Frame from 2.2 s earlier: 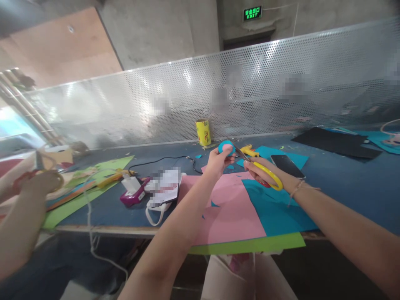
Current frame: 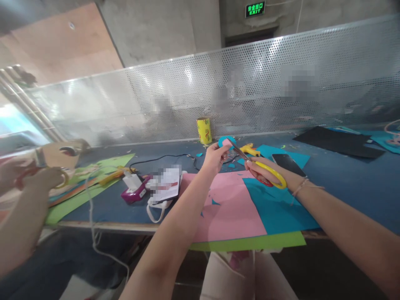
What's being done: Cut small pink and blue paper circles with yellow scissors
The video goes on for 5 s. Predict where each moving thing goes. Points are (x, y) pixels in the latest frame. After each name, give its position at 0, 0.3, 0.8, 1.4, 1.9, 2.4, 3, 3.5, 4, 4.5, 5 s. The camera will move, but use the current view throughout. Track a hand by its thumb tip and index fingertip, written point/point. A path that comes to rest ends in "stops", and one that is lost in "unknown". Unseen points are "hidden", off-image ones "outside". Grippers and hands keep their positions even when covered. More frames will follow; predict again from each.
right hand: (244, 162)/(251, 172) (244, 162)/(251, 172) (243, 161)/(252, 171) (243, 162)/(252, 172) (242, 158)/(250, 161) (240, 164)/(247, 169) (239, 165)/(252, 173) (240, 164)/(253, 172) (239, 165)/(254, 172) (240, 163)/(251, 171) (242, 161)/(249, 168)

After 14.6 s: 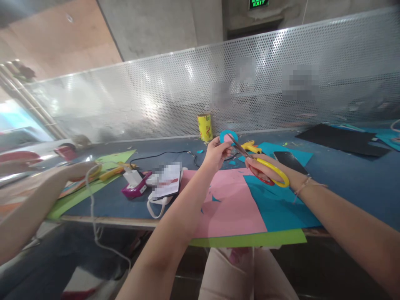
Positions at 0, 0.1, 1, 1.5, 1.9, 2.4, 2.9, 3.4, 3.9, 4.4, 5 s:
scissors with yellow and red handles: (259, 164) (259, 164) (257, 159) (244, 175) stops
blue paper circle with pink center: (228, 137) (228, 138) (220, 139) (234, 147) (237, 150) (238, 151) (238, 151) (239, 151) (239, 151) (240, 155) (235, 151)
left hand: (234, 141)/(227, 142) (234, 142)/(227, 142) (226, 141)/(222, 140) (243, 148)/(236, 148) (247, 153)/(240, 151) (247, 154)/(242, 152) (249, 154)/(242, 151) (248, 153)/(242, 150) (248, 153)/(242, 150) (240, 157)/(240, 160) (242, 154)/(235, 158)
right hand: (243, 159)/(254, 171) (243, 159)/(254, 171) (243, 160)/(249, 156) (245, 157)/(243, 154) (245, 155)/(243, 155) (245, 155)/(245, 157) (246, 154)/(245, 155) (246, 155)/(247, 156) (245, 155)/(247, 156) (246, 157)/(247, 160) (251, 155)/(250, 157)

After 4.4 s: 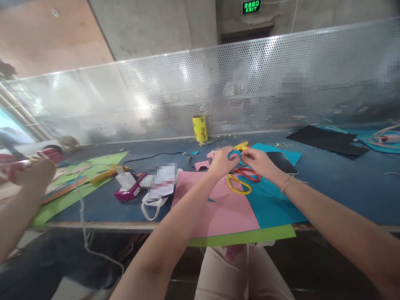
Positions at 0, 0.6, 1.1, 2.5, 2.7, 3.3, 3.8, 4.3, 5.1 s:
scissors with yellow and red handles: (238, 177) (238, 177) (238, 177) (242, 166) (248, 163) (252, 158) (248, 161) stops
blue paper circle with pink center: (234, 156) (230, 152) (228, 155) (214, 146) (216, 145) (218, 144) (223, 144) stops
left hand: (234, 158)/(234, 161) (236, 155)/(230, 158) (236, 152)/(230, 152) (219, 148)/(216, 145) (222, 146)/(219, 145) (224, 143)/(219, 147) (228, 145)/(223, 148) stops
right hand: (240, 158)/(240, 160) (244, 155)/(243, 157) (241, 166)/(244, 168) (242, 176)/(237, 166) (247, 173)/(242, 166) (242, 157)/(246, 162) (240, 163)/(241, 165) stops

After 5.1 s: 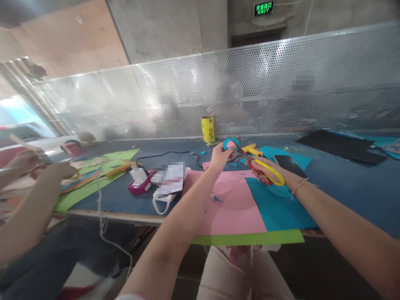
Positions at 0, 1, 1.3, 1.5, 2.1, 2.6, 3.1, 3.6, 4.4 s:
scissors with yellow and red handles: (258, 164) (258, 165) (258, 164) (258, 164) (258, 164) (257, 164) (256, 164) (257, 164) (251, 171)
blue paper circle with pink center: (231, 144) (230, 144) (230, 143) (230, 143) (229, 143) (229, 142) (230, 142) (229, 143) (223, 140)
left hand: (236, 146)/(232, 149) (237, 144)/(232, 146) (237, 143)/(233, 145) (237, 144)/(233, 145) (236, 143)/(234, 145) (237, 142)/(234, 145) (237, 142)/(234, 145) (234, 141)/(232, 144) (226, 140)/(224, 146)
right hand: (249, 163)/(248, 166) (248, 160)/(248, 167) (249, 161)/(249, 167) (249, 161)/(249, 168) (248, 160)/(249, 168) (249, 160)/(249, 168) (246, 158)/(249, 168) (246, 162)/(249, 168) (246, 175)/(244, 165)

